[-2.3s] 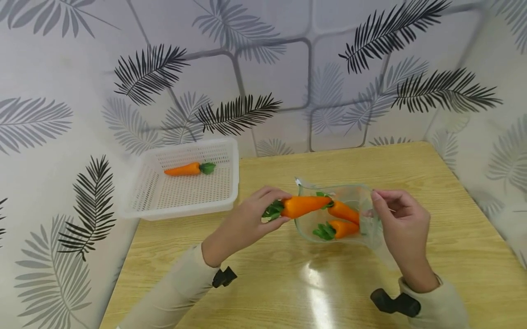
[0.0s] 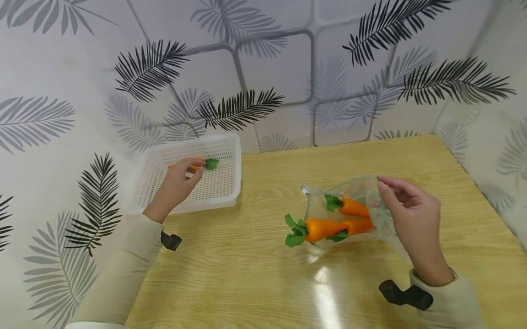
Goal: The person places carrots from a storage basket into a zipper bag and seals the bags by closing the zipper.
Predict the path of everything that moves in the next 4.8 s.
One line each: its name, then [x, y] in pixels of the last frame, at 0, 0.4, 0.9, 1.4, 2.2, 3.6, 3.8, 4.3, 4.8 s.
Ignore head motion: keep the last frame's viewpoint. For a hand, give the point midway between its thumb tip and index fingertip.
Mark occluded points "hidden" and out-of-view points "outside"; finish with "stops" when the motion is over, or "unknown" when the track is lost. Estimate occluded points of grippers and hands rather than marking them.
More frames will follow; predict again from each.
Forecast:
orange toy carrot with green leaves: [194, 164] [194, 164] [194, 164] [194, 164] [200, 165] [194, 174] [201, 172] [213, 153] [224, 152]
left hand: [211, 166] [203, 148] [194, 140] [206, 153] [209, 167] [209, 172] [208, 170] [220, 158] [227, 156]

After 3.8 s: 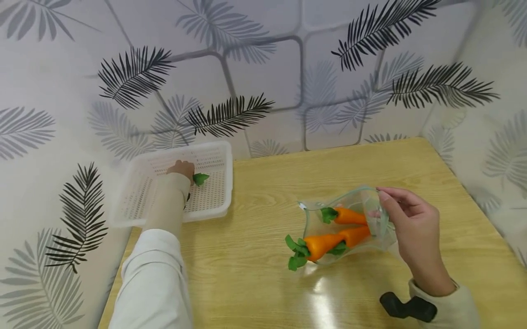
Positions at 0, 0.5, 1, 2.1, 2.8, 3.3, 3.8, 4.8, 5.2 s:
orange toy carrot with green leaves: [191, 179] [203, 160] [214, 160] [255, 197] [285, 215] [301, 219] [334, 224] [334, 224] [329, 220]
left hand: [199, 177] [211, 164] [217, 163] [244, 195] [274, 212] [288, 213] [284, 201] [298, 209] [293, 204]
right hand: [372, 191] [372, 190] [370, 190] [366, 189] [366, 190] [366, 191] [365, 190] [357, 191] [357, 191]

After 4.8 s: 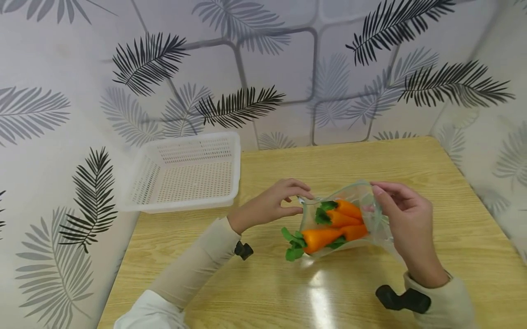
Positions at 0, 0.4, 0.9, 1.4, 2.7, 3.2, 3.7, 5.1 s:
orange toy carrot with green leaves: [318, 239] [321, 236] [325, 224] [329, 219] hidden hidden hidden hidden
orange toy carrot with green leaves: [340, 218] [338, 213] [325, 204] hidden hidden hidden hidden hidden
clear zipper bag with green print: [346, 218] [345, 216] [339, 210] [327, 201] [320, 181] [320, 182] [321, 182] [330, 186]
left hand: [306, 202] [301, 197] [291, 182] [281, 170] [259, 157] [254, 151] [259, 153] [277, 151]
right hand: [367, 186] [367, 185] [366, 189] [363, 216] [386, 159] [392, 138] [392, 140] [276, 149]

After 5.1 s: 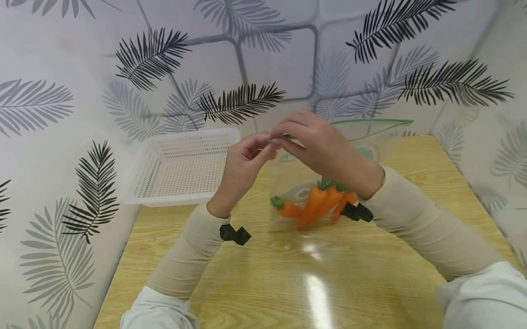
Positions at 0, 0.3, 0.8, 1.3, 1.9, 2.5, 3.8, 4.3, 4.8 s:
clear zipper bag with green print: [328, 181] [328, 181] [326, 179] [323, 178] [314, 171] [313, 168] [308, 130] [309, 114] [311, 145]
left hand: [276, 146] [275, 148] [271, 147] [264, 145] [255, 140] [255, 133] [258, 99] [262, 88] [264, 139]
right hand: [275, 144] [279, 142] [291, 140] [327, 132] [378, 123] [374, 129] [359, 92] [360, 85] [363, 133]

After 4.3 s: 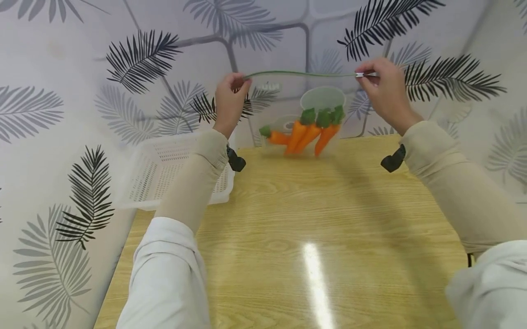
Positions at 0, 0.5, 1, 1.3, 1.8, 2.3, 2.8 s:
clear zipper bag with green print: [302, 113] [304, 145] [304, 159] [304, 165] [304, 175] [303, 182] hidden
left hand: [254, 89] [257, 140] [266, 172] [267, 184] [269, 205] [270, 221] unknown
right hand: [352, 83] [356, 131] [350, 163] [347, 178] [344, 201] [341, 215] unknown

